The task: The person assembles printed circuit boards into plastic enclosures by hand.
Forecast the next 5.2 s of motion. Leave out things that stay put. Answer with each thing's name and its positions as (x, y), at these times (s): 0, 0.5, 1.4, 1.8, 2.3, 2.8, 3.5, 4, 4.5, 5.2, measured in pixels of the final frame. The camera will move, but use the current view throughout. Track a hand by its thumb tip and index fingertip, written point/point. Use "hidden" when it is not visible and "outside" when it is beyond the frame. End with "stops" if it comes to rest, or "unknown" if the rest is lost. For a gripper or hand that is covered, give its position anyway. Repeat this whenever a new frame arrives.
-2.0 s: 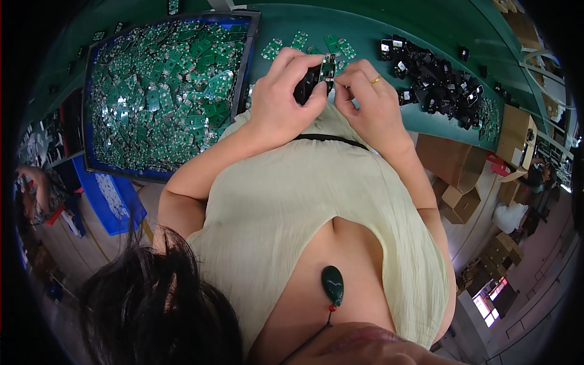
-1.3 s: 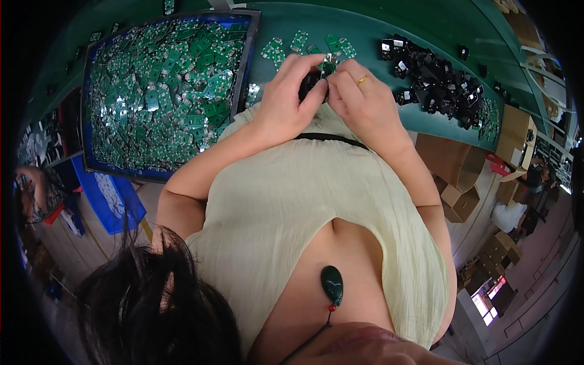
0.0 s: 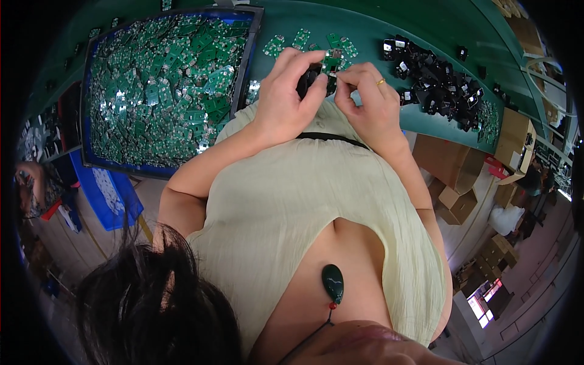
black plastic enclosure: (309, 81) (312, 82) (315, 62) (310, 63) (310, 67) (307, 60) (314, 63) (315, 67) (336, 72) (333, 70)
green circuit board: (332, 69) (334, 63) (322, 64) (333, 61) (327, 54) (319, 66) (313, 81) (320, 72) (339, 71) (333, 70)
left hand: (320, 77)/(323, 55) (325, 77)/(325, 56) (317, 80)/(324, 36) (313, 61)/(319, 53) (296, 44)/(311, 46) (301, 42)/(321, 47) (311, 63)/(317, 53) (313, 67)/(317, 52) (322, 66)/(330, 56) (323, 68)/(325, 51)
right hand: (343, 82)/(347, 78) (339, 79)/(344, 73) (334, 67)/(343, 51) (345, 67)/(344, 62) (342, 64)/(343, 66) (335, 87)/(338, 85) (327, 92)/(325, 79) (329, 79)/(338, 76) (349, 80)/(352, 71) (343, 77)/(345, 68)

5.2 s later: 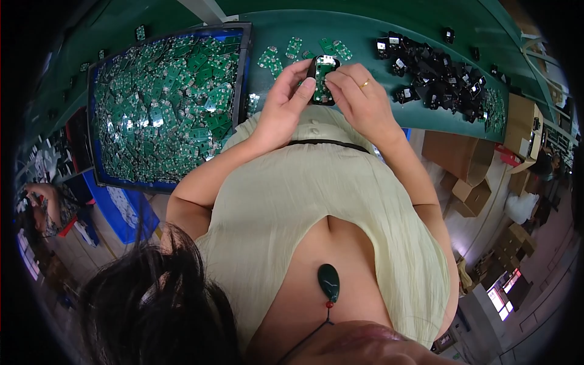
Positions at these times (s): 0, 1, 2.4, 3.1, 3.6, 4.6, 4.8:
black plastic enclosure: (323, 79) (314, 79) outside stops
green circuit board: (323, 79) (314, 78) outside stops
black plastic enclosure: hidden hidden hidden (282, 80) (277, 90) (320, 107) (323, 104)
left hand: (312, 79)/(313, 61) (312, 71)/(311, 58) (308, 60)/(308, 52) (286, 76)/(285, 71) (278, 84)/(277, 82) (320, 101)/(324, 92) (324, 101)/(327, 89)
right hand: (333, 86)/(333, 77) (321, 84)/(322, 61) (432, 30)/(445, 30) (300, 88)/(303, 83) (321, 53)/(329, 39) (343, 87)/(346, 85) (347, 97)/(347, 92)

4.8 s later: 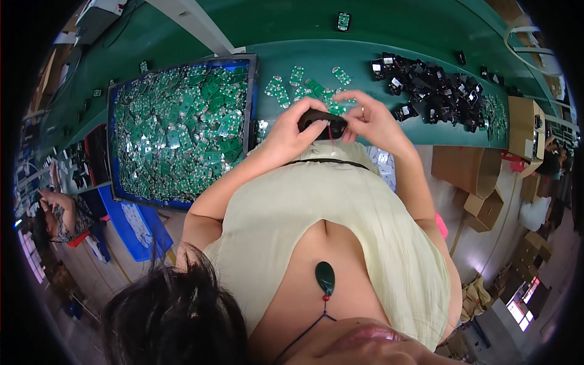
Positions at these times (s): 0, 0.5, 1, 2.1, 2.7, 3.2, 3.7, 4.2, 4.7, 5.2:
black plastic enclosure: (322, 125) (296, 93) (302, 96) (302, 104) (299, 107) (308, 106) (308, 106) (311, 105) (298, 85) (309, 96)
green circuit board: hidden (342, 103) (318, 105) (316, 105) (319, 101) (324, 101) (324, 97) (325, 91) (315, 74) (314, 87)
left hand: (323, 122)/(325, 111) (297, 88)/(298, 87) (299, 91)/(302, 89) (312, 99)/(311, 85) (315, 102)/(314, 96) (317, 106)/(309, 85) (315, 107)/(306, 82) (315, 107)/(305, 82) (300, 86)/(292, 66) (304, 101)/(292, 70)
right hand: (343, 117)/(343, 112) (352, 119)/(356, 104) (326, 123)/(334, 102) (329, 102)/(330, 97) (328, 103)/(331, 99) (332, 100)/(335, 95) (331, 101)/(332, 94) (330, 100)/(330, 93) (313, 92)/(318, 67) (316, 104)/(315, 70)

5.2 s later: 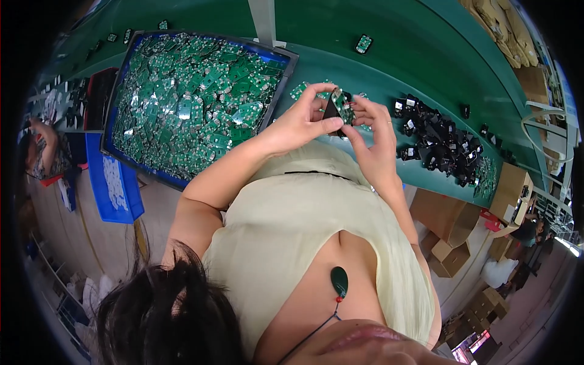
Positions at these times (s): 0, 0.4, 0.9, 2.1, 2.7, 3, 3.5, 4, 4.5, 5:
black plastic enclosure: (335, 113) (335, 103) (331, 108) (337, 116) (333, 107) (349, 86) (376, 52) stops
green circuit board: (343, 107) (338, 110) (327, 125) (343, 110) (334, 105) (350, 84) (376, 51) stops
black plastic enclosure: (465, 110) (465, 110) (465, 110) (465, 110) (465, 110) (465, 110) (465, 110) (443, 79) (353, 133) (330, 125)
left hand: (339, 119)/(334, 85) (328, 100)/(339, 83) (344, 108)/(345, 95) (344, 114)/(344, 92) (345, 100)/(347, 86) (367, 86)/(364, 63) (340, 95)/(341, 78) (341, 94)/(338, 86) (314, 120)/(312, 123) (306, 117)/(305, 117)
right hand: (346, 125)/(360, 96) (348, 135)/(358, 116) (349, 137)/(355, 124) (358, 128)/(352, 113) (345, 112)/(350, 87) (366, 87)/(363, 79) (385, 57)/(387, 47) (425, 86)/(426, 81) (327, 131)/(329, 127) (358, 105)/(369, 99)

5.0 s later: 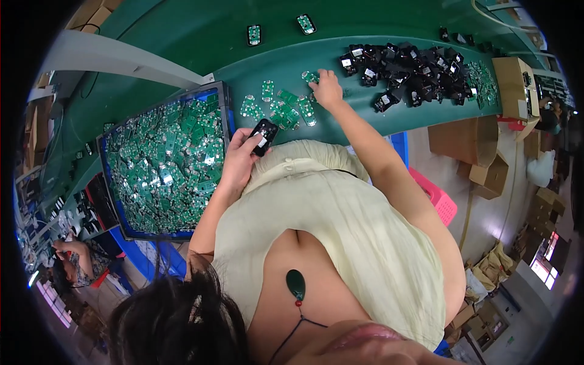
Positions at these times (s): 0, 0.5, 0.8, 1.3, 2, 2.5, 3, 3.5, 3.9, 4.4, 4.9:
black plastic enclosure: (263, 137) (261, 116) (257, 113) (258, 120) (266, 132) (266, 129) (267, 135) (262, 136) (259, 136) (260, 136) (252, 138)
green circuit board: (310, 78) (311, 80) (276, 103) (268, 109) (279, 124) (280, 129) (286, 133) (288, 133) (285, 133) (281, 132) (271, 127)
left hand: (258, 130)/(260, 130) (262, 110)/(267, 108) (260, 104)/(263, 103) (263, 106)/(267, 101) (273, 117)/(277, 113) (274, 121)/(274, 110) (284, 122)/(284, 114) (278, 116)/(283, 111) (279, 124)/(279, 113) (282, 134)/(278, 120) (272, 134)/(261, 116)
right hand: (314, 84)/(321, 72) (315, 83)/(320, 79) (293, 105)/(293, 96) (283, 113)/(284, 102) (279, 119)/(277, 115) (291, 116)/(292, 114) (296, 118)/(298, 115) (292, 113)/(289, 112) (291, 117)/(290, 111) (291, 122)/(290, 115) (289, 130)/(287, 124)

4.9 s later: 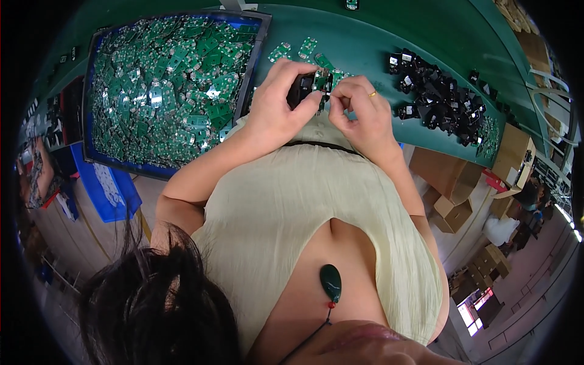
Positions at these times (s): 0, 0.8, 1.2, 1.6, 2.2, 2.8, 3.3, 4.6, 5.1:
black plastic enclosure: (303, 90) (306, 92) (303, 92) (303, 94) (298, 86) (313, 103) (320, 72) (334, 85) (327, 77)
green circuit board: (322, 88) (324, 87) (322, 84) (322, 84) (313, 81) (339, 90) (314, 95) (338, 85) (329, 76)
left hand: (317, 94)/(315, 71) (318, 97)/(316, 72) (318, 96)/(314, 71) (316, 98)/(312, 71) (314, 87)/(308, 68) (315, 102)/(320, 79) (321, 73)/(324, 65) (330, 89)/(328, 67) (326, 74)/(325, 57)
right hand: (335, 99)/(342, 93) (333, 106)/(334, 97) (333, 103)/(341, 95) (330, 100)/(335, 95) (319, 97)/(327, 86) (339, 101)/(348, 74) (324, 118)/(328, 99) (344, 90)/(345, 85) (329, 85)/(339, 54)

